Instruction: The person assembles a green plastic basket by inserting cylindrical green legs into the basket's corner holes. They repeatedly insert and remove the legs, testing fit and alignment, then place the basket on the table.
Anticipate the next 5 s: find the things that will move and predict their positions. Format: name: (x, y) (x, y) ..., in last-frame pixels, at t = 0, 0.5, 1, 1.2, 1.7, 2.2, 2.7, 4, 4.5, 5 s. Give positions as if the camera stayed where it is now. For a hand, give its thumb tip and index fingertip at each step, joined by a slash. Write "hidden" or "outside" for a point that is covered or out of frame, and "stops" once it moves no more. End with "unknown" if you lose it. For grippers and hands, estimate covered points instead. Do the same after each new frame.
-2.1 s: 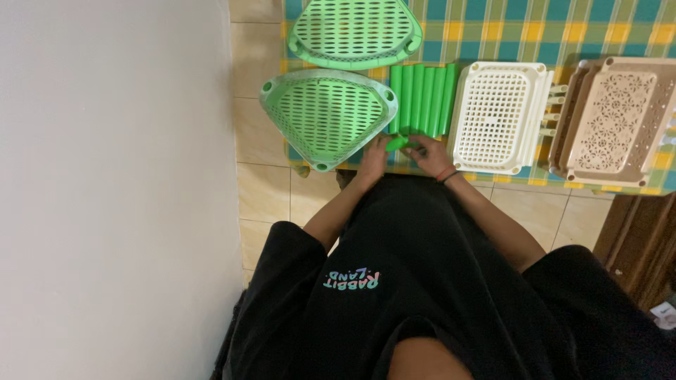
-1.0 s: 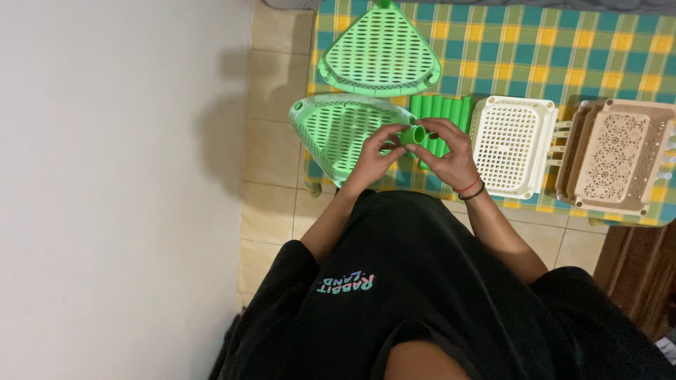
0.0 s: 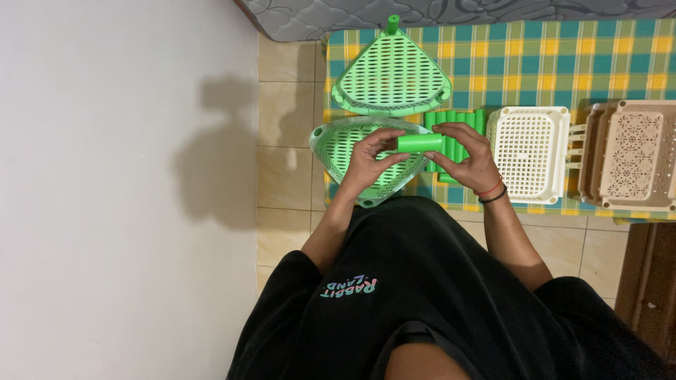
short green cylindrical leg: (419, 144) (418, 139) (428, 147) (428, 146) (423, 137) (417, 132) (414, 136) (382, 134) (352, 111) (330, 98)
left hand: (406, 157)/(405, 131) (413, 154)/(412, 130) (426, 160)/(427, 135) (427, 158)/(428, 134) (424, 149)/(423, 123) (413, 131)/(416, 114) (418, 138)/(417, 115) (379, 144)/(371, 122) (343, 116)/(335, 92) (320, 103)/(312, 85)
right hand: (425, 156)/(433, 130) (422, 151)/(428, 130) (422, 155)/(428, 131) (424, 155)/(430, 131) (421, 159)/(426, 143) (421, 156)/(426, 130) (418, 156)/(423, 133) (376, 143)/(382, 130) (343, 118)/(342, 92) (319, 99)/(309, 81)

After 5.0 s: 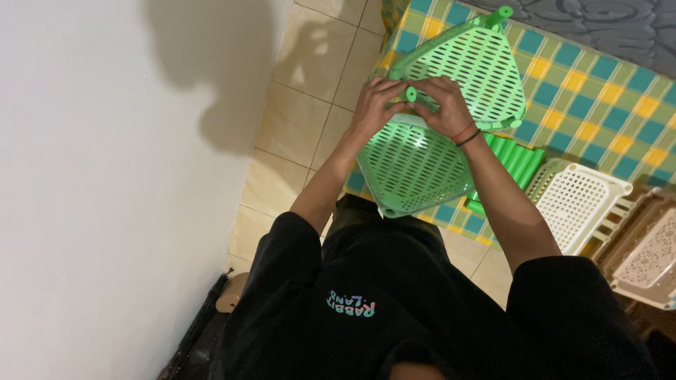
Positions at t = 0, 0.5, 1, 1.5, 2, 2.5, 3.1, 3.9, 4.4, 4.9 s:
short green cylindrical leg: (411, 94) (389, 84) (384, 84) (386, 85) (422, 94) stops
short green cylindrical leg: (475, 206) (475, 206) (475, 206) (475, 206) (475, 206) (475, 206) (475, 206) (471, 206) (478, 191) (489, 182)
left hand: (406, 106)/(406, 83) (394, 92)/(384, 73) (387, 91)/(379, 75) (389, 93)/(382, 81) (394, 100)/(391, 71) (442, 181)/(452, 166) (475, 244)/(491, 228) (482, 235)/(482, 214) (487, 216)/(489, 199) (494, 212)/(493, 194)
right hand: (413, 107)/(412, 84) (396, 90)/(387, 73) (390, 91)/(382, 73) (392, 93)/(387, 77) (410, 111)/(421, 77) (478, 178)/(491, 165) (495, 236)/(516, 228) (487, 236)/(509, 222) (510, 246)/(531, 221) (537, 252)/(555, 225)

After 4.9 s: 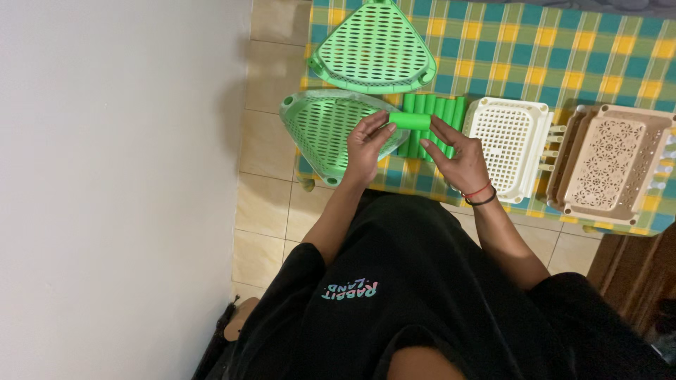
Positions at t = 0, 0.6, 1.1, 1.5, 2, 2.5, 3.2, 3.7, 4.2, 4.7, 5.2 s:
short green cylindrical leg: (410, 121) (414, 112) (417, 120) (418, 118) (417, 112) (417, 113) (413, 120) (416, 121) (419, 123) (427, 130) (438, 123)
left hand: (391, 128)/(387, 113) (414, 125)/(406, 99) (419, 133)/(417, 106) (414, 127)/(417, 104) (413, 125)/(413, 99) (412, 126)/(404, 85) (411, 122)/(411, 107) (415, 133)/(412, 108) (415, 136)/(414, 114) (429, 140)/(429, 118) (446, 128)/(445, 106)
right hand: (423, 144)/(433, 117) (423, 123)/(426, 98) (418, 133)/(419, 104) (418, 134)/(430, 100) (428, 119)/(437, 96) (431, 120)/(436, 98) (434, 124)/(440, 118) (434, 123)/(446, 114) (435, 124)/(440, 109) (448, 123)/(426, 110) (467, 110)/(448, 98)

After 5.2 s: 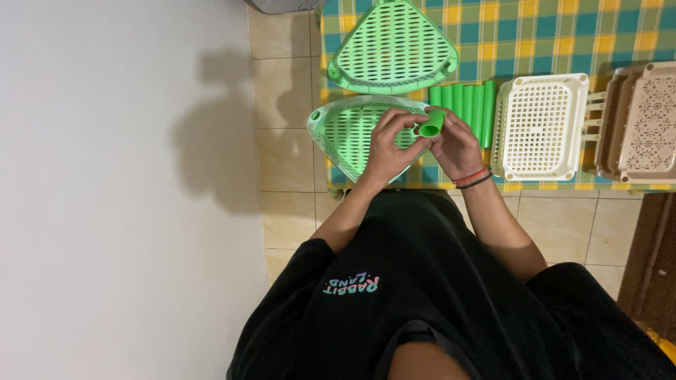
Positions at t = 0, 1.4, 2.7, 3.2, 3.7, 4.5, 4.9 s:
short green cylindrical leg: (334, 72) (334, 72) (334, 72) (334, 72) (334, 72) (315, 60) (314, 63)
short green cylindrical leg: (432, 123) (443, 66) (431, 44) (430, 45) (429, 46) (434, 52) (434, 56)
green triangular plastic basket: (393, 49) (393, 49) (393, 49) (393, 49) (393, 49) (371, 27) (371, 30)
left hand: (430, 140)/(425, 119) (430, 79)/(435, 61) (419, 68)/(426, 39) (419, 72)/(426, 43) (405, 64)/(411, 32) (322, 78)/(307, 47) (327, 78)/(310, 48)
right hand: (449, 118)/(429, 108) (446, 71)/(451, 54) (427, 51)/(434, 35) (427, 53)/(433, 39) (422, 56)/(432, 39) (420, 63)/(430, 41) (418, 60)/(441, 32)

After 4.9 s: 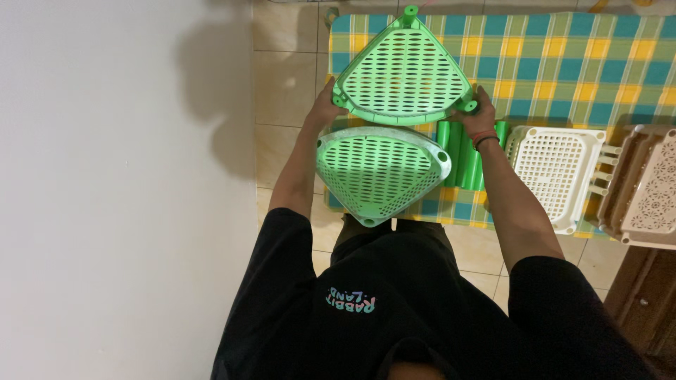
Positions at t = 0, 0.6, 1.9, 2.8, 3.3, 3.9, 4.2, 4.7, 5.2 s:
short green cylindrical leg: (338, 98) (338, 83) (348, 91) (400, 131) (426, 155) (449, 152) (447, 151) (453, 150) (462, 147)
short green cylindrical leg: (467, 106) (486, 94) (576, 102) (586, 117) (593, 103) (553, 122) (532, 124) (557, 87) (552, 71)
green triangular plastic basket: (404, 73) (411, 70) (450, 86) (467, 101) (477, 111) (464, 129) (450, 131) (461, 117) (460, 111)
left hand: (349, 112)/(333, 76) (350, 105)/(336, 78) (357, 126)/(340, 99) (406, 164)/(367, 130) (435, 190)/(390, 149) (440, 195)/(418, 148) (436, 188)/(407, 145) (445, 191)/(413, 149) (454, 195)/(407, 148)
right hand: (449, 108)/(477, 80) (463, 111)/(482, 98) (547, 134)/(578, 113) (460, 172)/(494, 137) (477, 161)/(467, 136) (474, 159)/(484, 139) (466, 191)/(521, 135) (466, 174)/(504, 133) (486, 157)/(531, 120)

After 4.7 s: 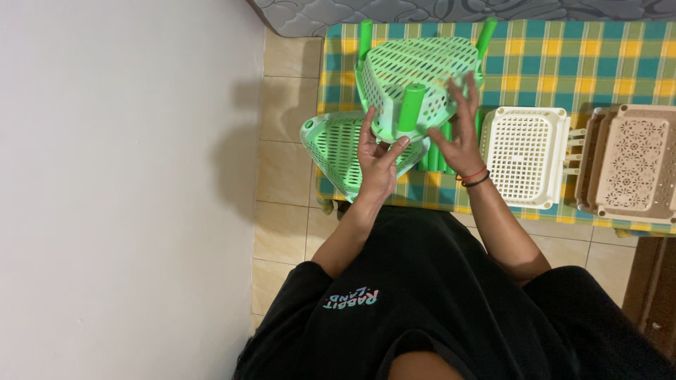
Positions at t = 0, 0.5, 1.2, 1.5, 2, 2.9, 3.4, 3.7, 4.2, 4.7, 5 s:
short green cylindrical leg: (411, 108) (419, 106) (467, 115) (472, 107) (482, 75) (509, 53) (501, 52) (497, 57) (497, 48) hidden hidden
short green cylindrical leg: (486, 37) (482, 27) (441, 25) (423, 43) (362, 33) (349, 43) (330, 68) (329, 71) (327, 68) (339, 77) hidden
green triangular plastic basket: (418, 82) (419, 80) (414, 93) (408, 99) (401, 84) (420, 87) (415, 106) (414, 108) (412, 102) (405, 89) (415, 79)
left hand: (405, 142)/(376, 108) (412, 142)/(370, 105) (371, 117)/(335, 100) (372, 119)/(334, 104) (389, 118)/(327, 110) (338, 119)/(343, 104) (339, 121)/(328, 104) (339, 122)/(328, 103) (338, 117)/(328, 99) (340, 108)/(330, 102) (334, 110)/(323, 94)
right hand: (424, 128)/(449, 82) (441, 114)/(478, 83) (474, 116)/(485, 83) (483, 100)/(490, 81) (445, 122)/(512, 103) (485, 106)/(523, 76) (499, 106)/(516, 73) (507, 99)/(520, 84) (457, 138)/(484, 103) (457, 110)/(462, 73) (483, 75)/(488, 49)

